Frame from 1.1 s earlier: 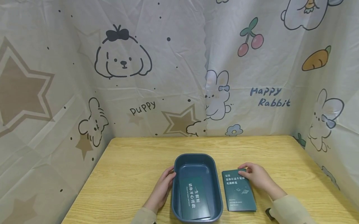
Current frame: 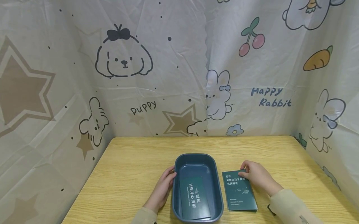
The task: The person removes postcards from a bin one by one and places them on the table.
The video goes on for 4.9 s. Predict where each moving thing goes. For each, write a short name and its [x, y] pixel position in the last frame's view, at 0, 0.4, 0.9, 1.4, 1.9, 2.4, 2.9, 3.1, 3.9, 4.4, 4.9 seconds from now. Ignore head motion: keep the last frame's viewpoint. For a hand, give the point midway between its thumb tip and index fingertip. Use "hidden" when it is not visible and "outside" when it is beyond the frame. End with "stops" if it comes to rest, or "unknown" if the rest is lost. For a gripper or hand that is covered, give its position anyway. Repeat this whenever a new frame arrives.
green postcard with three lines of small text and drawings: [240, 190] [238, 190] [238, 191] [238, 191] [238, 190] [238, 190] [237, 183] stops
right hand: [234, 170] [234, 171] [233, 172] [234, 172] [234, 172] [233, 172] [231, 165] [229, 162] [210, 159] [196, 173] [192, 179]

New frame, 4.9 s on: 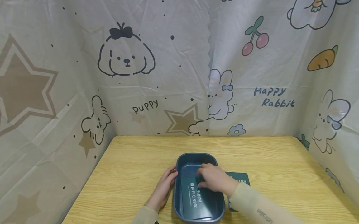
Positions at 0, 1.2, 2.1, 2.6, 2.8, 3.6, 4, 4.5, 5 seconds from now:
right hand: [193, 179] [194, 182] [194, 181] [194, 181] [194, 181] [194, 180] [193, 178] [194, 172] [196, 169]

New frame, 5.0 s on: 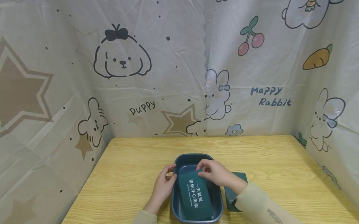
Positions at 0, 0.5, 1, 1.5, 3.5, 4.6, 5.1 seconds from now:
green postcard with two lines of sideways text: [196, 194] [202, 177] [220, 172] [235, 177] [239, 189] stops
right hand: [193, 170] [205, 155] [221, 151] [232, 156] [234, 169] stops

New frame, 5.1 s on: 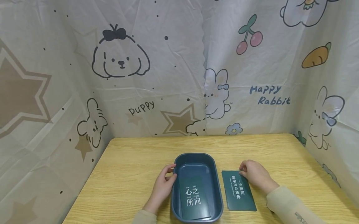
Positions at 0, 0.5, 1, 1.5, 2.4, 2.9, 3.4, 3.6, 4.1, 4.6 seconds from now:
right hand: [234, 170] [234, 170] [230, 163] [213, 165] [190, 175] [187, 182] stops

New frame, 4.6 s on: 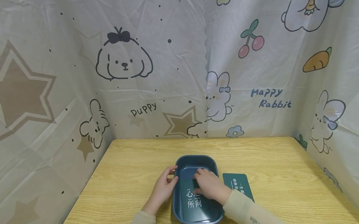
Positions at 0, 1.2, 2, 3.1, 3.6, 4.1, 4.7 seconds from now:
green postcard with four large characters: [195, 200] [194, 200] [195, 198] [196, 185] [212, 169] [229, 172] [243, 184]
right hand: [189, 184] [189, 182] [190, 177] [197, 164] [215, 150] [230, 151] [237, 162]

